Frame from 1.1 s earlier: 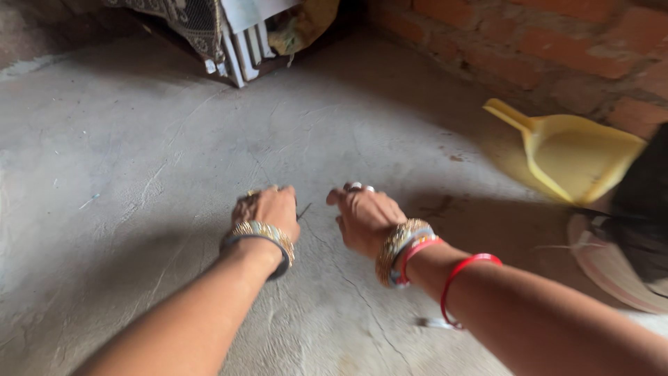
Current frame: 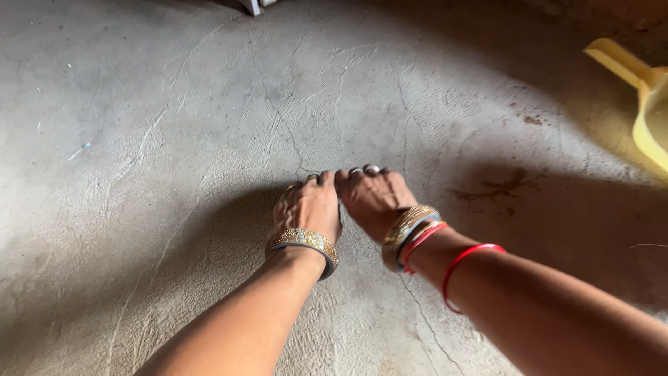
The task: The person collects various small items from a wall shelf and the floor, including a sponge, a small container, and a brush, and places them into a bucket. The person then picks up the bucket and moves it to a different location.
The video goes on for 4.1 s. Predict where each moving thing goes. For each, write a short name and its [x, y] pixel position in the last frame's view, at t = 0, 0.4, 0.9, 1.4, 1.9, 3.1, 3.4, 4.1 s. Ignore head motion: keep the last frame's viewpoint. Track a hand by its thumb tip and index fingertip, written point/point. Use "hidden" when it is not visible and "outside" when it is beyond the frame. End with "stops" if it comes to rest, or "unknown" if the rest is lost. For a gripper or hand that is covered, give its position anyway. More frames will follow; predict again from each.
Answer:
white toothbrush: [569, 367] [569, 367] [569, 367] [569, 367] [569, 367] outside hidden hidden
left hand: [318, 198]/[325, 183] [425, 149]/[426, 153] outside outside [659, 289]/outside outside outside unknown
right hand: [350, 192]/[350, 184] [467, 151]/[462, 150] outside outside outside outside outside outside

